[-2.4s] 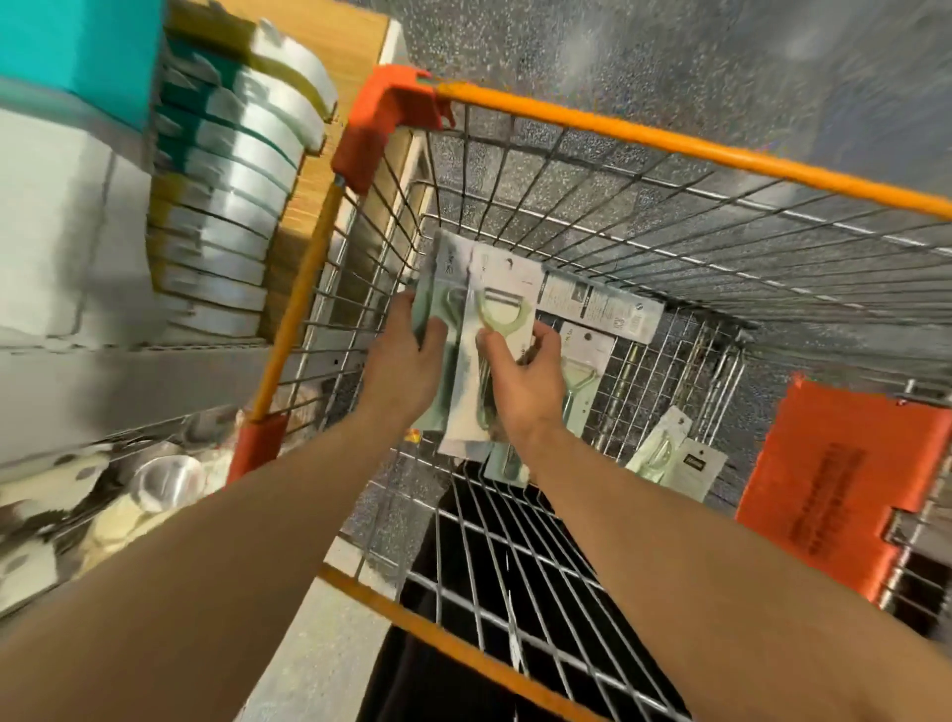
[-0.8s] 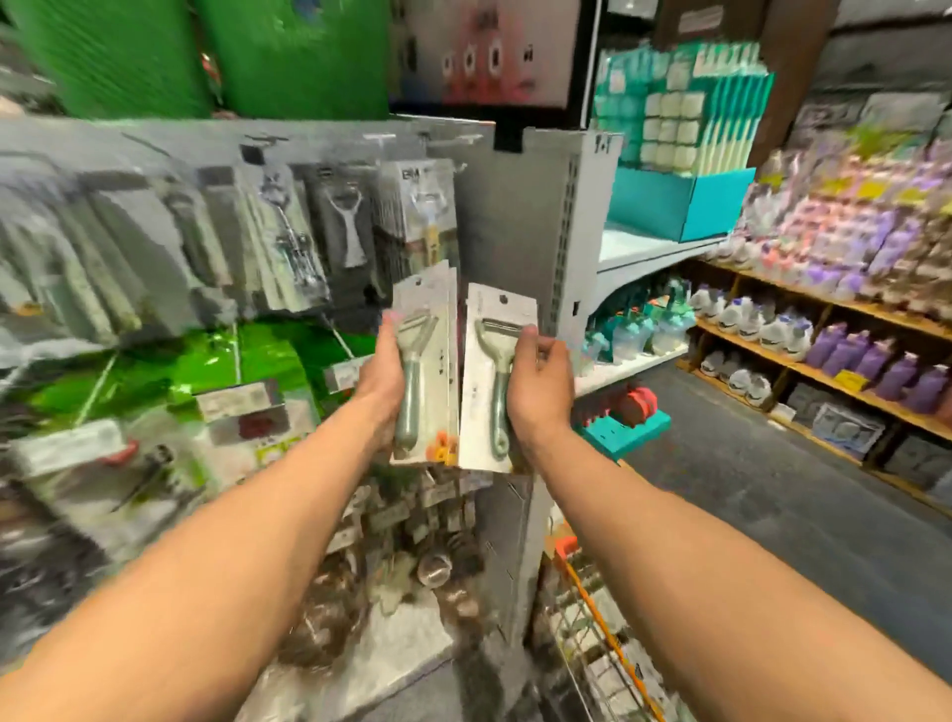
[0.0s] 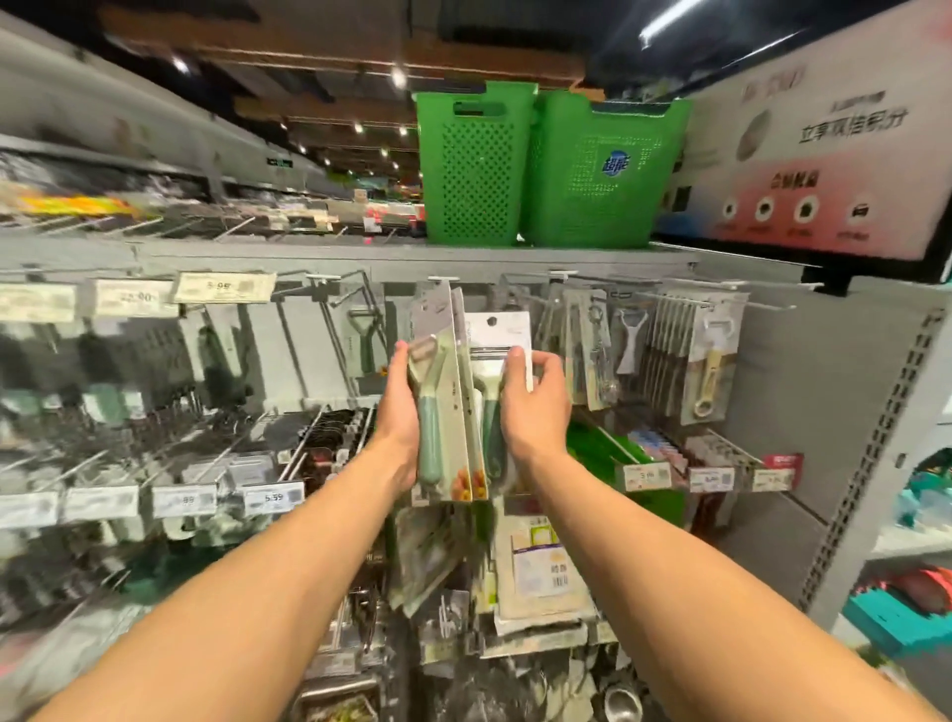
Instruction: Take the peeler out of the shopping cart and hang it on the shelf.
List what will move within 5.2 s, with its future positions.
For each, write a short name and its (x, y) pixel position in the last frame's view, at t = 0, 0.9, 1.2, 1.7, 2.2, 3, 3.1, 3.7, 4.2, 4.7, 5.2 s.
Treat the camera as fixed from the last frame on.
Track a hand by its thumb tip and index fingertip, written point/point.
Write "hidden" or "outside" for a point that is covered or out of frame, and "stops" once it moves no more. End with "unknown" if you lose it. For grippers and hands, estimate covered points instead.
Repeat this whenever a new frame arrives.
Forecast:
green Y-peeler on card: (495, 399) (347, 386) (342, 378) (351, 364) (329, 359) hidden hidden hidden hidden hidden hidden
green Y-peeler on card: (464, 395) (281, 393) (290, 391) (306, 373) (297, 379) (299, 358) (307, 358) (312, 330) (312, 330) hidden hidden
green Y-peeler on card: (434, 395) (283, 400) (286, 403) (300, 392) (294, 396) (303, 399) (306, 396) (307, 387) (308, 386) (324, 370) (332, 368)
left hand: (399, 342)/(463, 375) (245, 341)/(316, 385) (247, 362)/(315, 382) (261, 348)/(314, 372) (247, 353)/(300, 376) (256, 356)/(296, 367) (261, 353)/(300, 365) (263, 355)/(293, 366) (270, 350)/(294, 347) (306, 329)/(318, 351) (330, 348)/(304, 352)
right hand: (521, 347)/(520, 359) (373, 343)/(365, 336) (364, 342)/(356, 335) (369, 337)/(364, 334) (336, 333)/(339, 340) (367, 343)/(360, 344) (369, 344)/(364, 345) (373, 342)/(379, 340) (331, 347)/(332, 355) (357, 336)/(353, 350) (365, 337)/(362, 351)

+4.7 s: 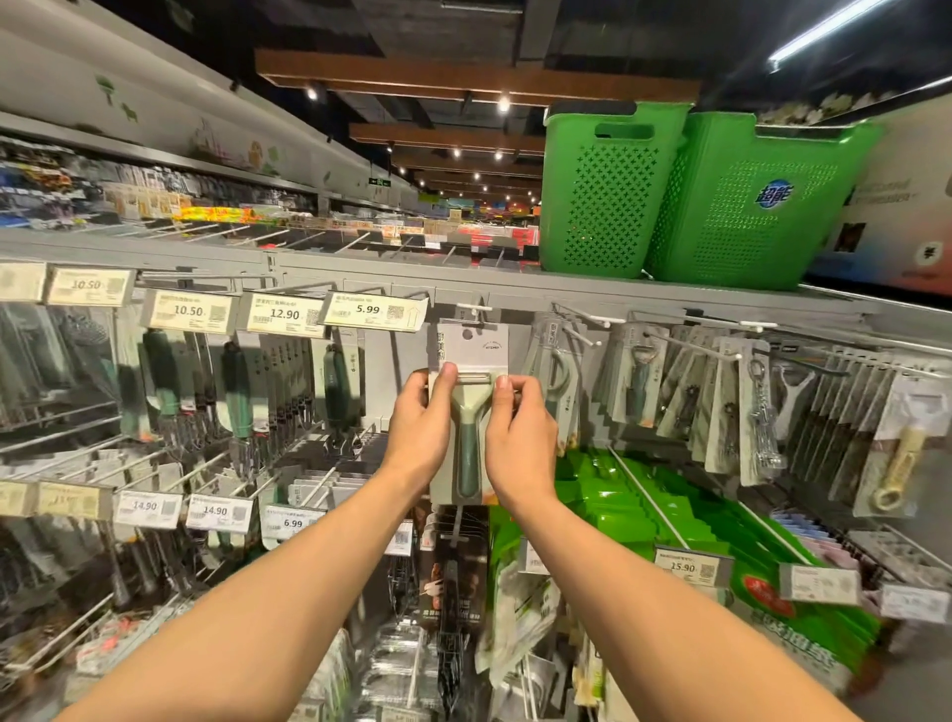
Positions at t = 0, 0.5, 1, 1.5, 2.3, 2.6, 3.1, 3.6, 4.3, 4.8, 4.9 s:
green Y-peeler on card: (470, 414) (469, 408) (470, 395) (472, 388) (476, 362) (476, 361) (479, 371) hidden hidden hidden hidden
left hand: (450, 363)/(456, 388) (465, 383)/(434, 383) (449, 375)/(432, 348) (450, 382)/(439, 356) (462, 351)/(457, 342) (458, 349)/(446, 344) (562, 427)/(552, 429) outside outside outside outside
right hand: (506, 377)/(497, 391) (505, 376)/(497, 390) (483, 374)/(519, 361) (479, 380)/(505, 362) (485, 352)/(492, 349) (499, 355)/(486, 358) (600, 439)/(592, 456) outside outside outside outside

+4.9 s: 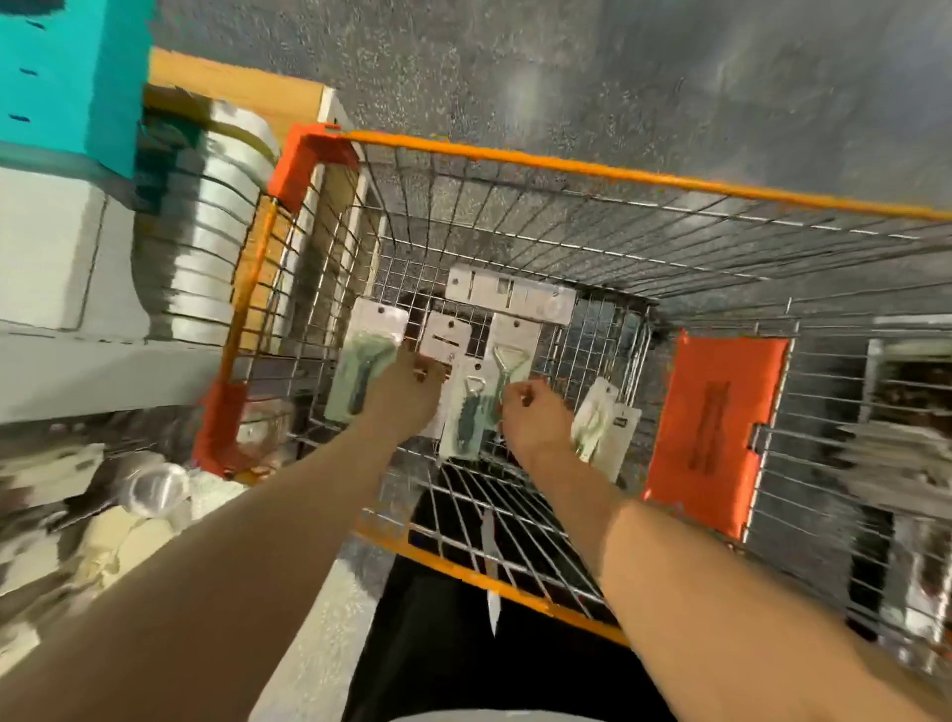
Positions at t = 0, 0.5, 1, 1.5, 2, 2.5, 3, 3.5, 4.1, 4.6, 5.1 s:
green Y-peeler on card: (507, 365) (507, 365) (528, 371) (522, 356) (501, 353) (497, 368) (480, 364) (482, 359) (474, 359) (456, 322) (396, 511)
green Y-peeler on card: (440, 357) (440, 357) (440, 357) (446, 377) (467, 378) (470, 385) (456, 380) (468, 374) (465, 370) (449, 339) (359, 403)
green Y-peeler on card: (364, 360) (364, 360) (364, 360) (364, 360) (364, 360) (364, 360) (378, 354) (440, 365) (447, 363) (428, 338) (313, 440)
left hand: (438, 364)/(437, 372) (470, 399)/(456, 397) (444, 365)/(432, 347) (433, 378)/(425, 372) (455, 393)/(467, 382) (444, 373)/(445, 363) (384, 379)/(365, 360) (429, 373)/(423, 357) (424, 342)/(417, 341) (388, 298)/(395, 316) (227, 386)/(336, 401)
right hand: (512, 386)/(506, 395) (498, 373)/(516, 382) (506, 388)/(524, 396) (503, 374)/(528, 356) (483, 369)/(528, 343) (481, 380)/(496, 370) (465, 379)/(478, 368) (466, 363)/(480, 362) (458, 365)/(471, 360) (456, 305)/(451, 321) (433, 380)/(417, 379)

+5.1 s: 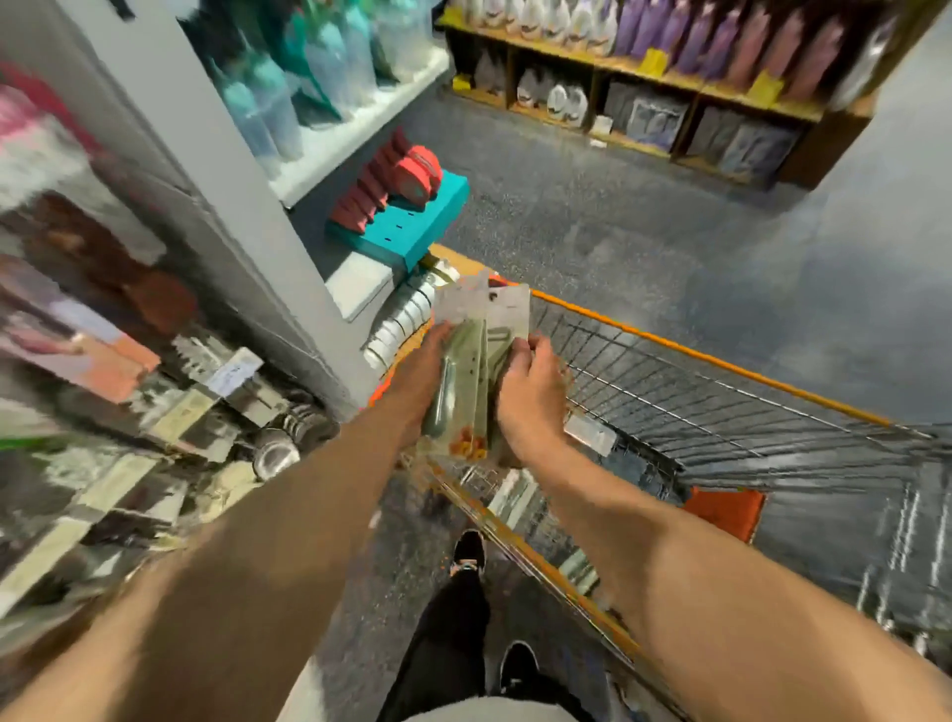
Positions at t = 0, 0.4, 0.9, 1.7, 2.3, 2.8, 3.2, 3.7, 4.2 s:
green Y-peeler on card: (507, 357) (157, 449) hidden hidden hidden hidden hidden hidden hidden
green Y-peeler on card: (479, 372) outside hidden hidden hidden hidden hidden hidden hidden
green Y-peeler on card: (458, 369) (187, 411) hidden hidden hidden hidden hidden hidden hidden
left hand: (454, 315)/(476, 357) (171, 332)/(207, 361) unknown
right hand: (529, 341)/(519, 348) (326, 307)/(316, 309) unknown

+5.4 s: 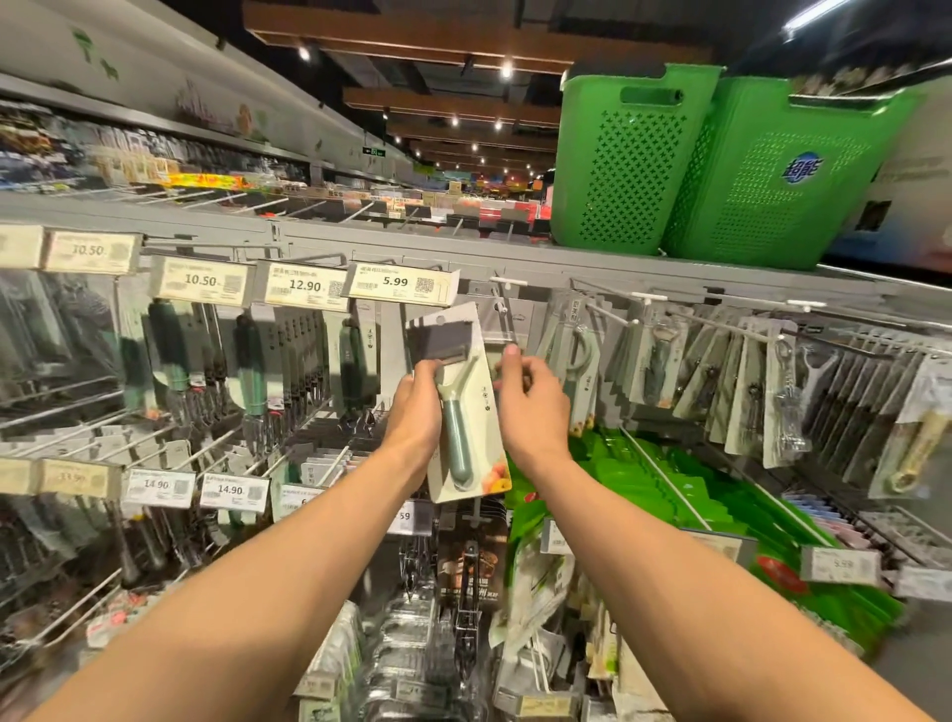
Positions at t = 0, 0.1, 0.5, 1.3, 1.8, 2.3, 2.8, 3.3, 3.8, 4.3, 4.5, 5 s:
green Y-peeler on card: (455, 405) (460, 405) (488, 406) (494, 390) (496, 377) (494, 369) (488, 359) (486, 351) (487, 354) (487, 354) (487, 354) hidden
left hand: (432, 356)/(454, 373) (440, 358)/(460, 376) (477, 367)/(472, 389) (489, 362)/(457, 360) (463, 357)/(458, 333) (470, 351)/(463, 322) (469, 331)/(466, 316) (470, 328)/(475, 336) (486, 335)/(481, 324) (680, 477)/(688, 483) (914, 618)/(918, 630) outside
right hand: (515, 344)/(500, 371) (497, 351)/(488, 369) (531, 373)/(525, 375) (537, 362)/(537, 356) (533, 350)/(544, 340) (503, 351)/(540, 333) (498, 333)/(526, 326) (496, 325)/(509, 323) (534, 343)/(534, 337) (746, 484)/(725, 487) outside outside

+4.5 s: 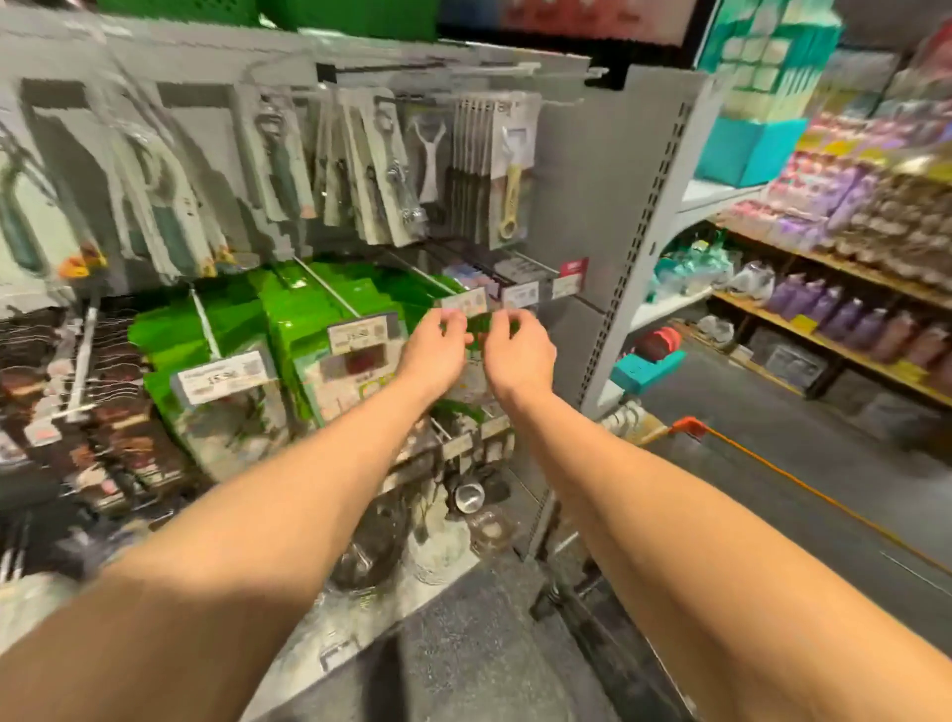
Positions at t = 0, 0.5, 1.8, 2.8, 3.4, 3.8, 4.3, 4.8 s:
slim green peeler on card: hidden hidden (729, 658) (688, 624) (679, 609) (673, 571) (642, 515) (657, 529)
light blue peeler in gray pack: hidden hidden (752, 678) (746, 677) (705, 667) (687, 592) (633, 552) (634, 551)
left hand: (454, 310)/(460, 317) (697, 417)/(695, 429) (695, 605)/(680, 605) (694, 610)/(685, 615) (685, 596)/(675, 600) (683, 557)/(672, 569) (650, 535)/(630, 530) (647, 531)/(637, 535)
right hand: (504, 308)/(496, 314) (744, 439)/(728, 442) (724, 663)/(725, 679) (728, 667)/(767, 679) (708, 667)/(719, 680) (689, 589)/(691, 595) (669, 577)/(671, 585) (653, 572)/(661, 592)

